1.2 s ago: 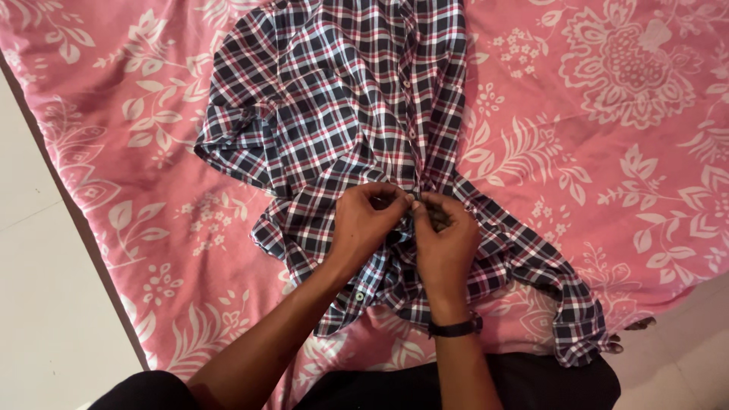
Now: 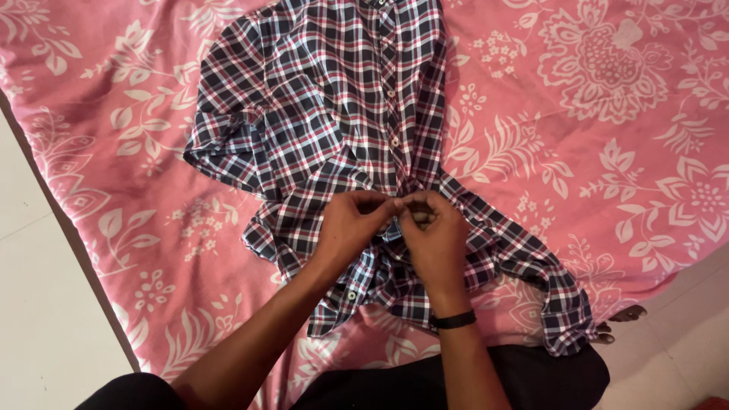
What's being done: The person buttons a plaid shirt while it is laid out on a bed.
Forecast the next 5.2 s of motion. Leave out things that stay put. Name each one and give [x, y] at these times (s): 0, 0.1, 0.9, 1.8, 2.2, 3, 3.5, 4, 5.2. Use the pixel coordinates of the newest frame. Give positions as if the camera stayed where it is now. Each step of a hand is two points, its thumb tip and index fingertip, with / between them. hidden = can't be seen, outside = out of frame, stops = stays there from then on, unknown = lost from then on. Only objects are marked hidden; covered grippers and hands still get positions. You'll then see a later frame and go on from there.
left hand: [394, 204]/[391, 205] [396, 205]/[392, 207] [380, 204]/[384, 204] [388, 199]/[392, 198] [371, 237]/[374, 221] [376, 245]/[384, 247] [400, 249]/[402, 245] [392, 245]/[387, 243] [390, 233]/[391, 232]
right hand: [400, 205]/[404, 202] [398, 205]/[403, 204] [390, 211]/[396, 206] [408, 198]/[403, 195] [405, 240]/[413, 221] [434, 261]/[429, 256] [407, 255]/[418, 251] [405, 252]/[411, 242] [401, 247]/[405, 236]

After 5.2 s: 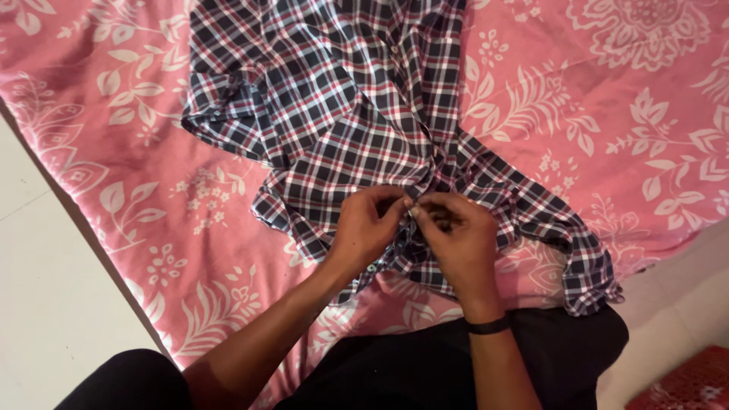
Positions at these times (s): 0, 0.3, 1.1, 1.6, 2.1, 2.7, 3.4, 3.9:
left hand: [405, 199]/[406, 198] [412, 199]/[414, 199] [385, 273]/[381, 253] [375, 262]/[376, 246] [389, 266]/[394, 255] [374, 251]/[370, 240] [385, 254]/[385, 245] [388, 245]/[392, 242]
right hand: [418, 213]/[421, 202] [432, 201]/[423, 199] [438, 254]/[438, 237] [419, 260]/[422, 252] [405, 266]/[400, 259] [455, 243]/[463, 241] [401, 245]/[412, 232] [399, 249]/[407, 239]

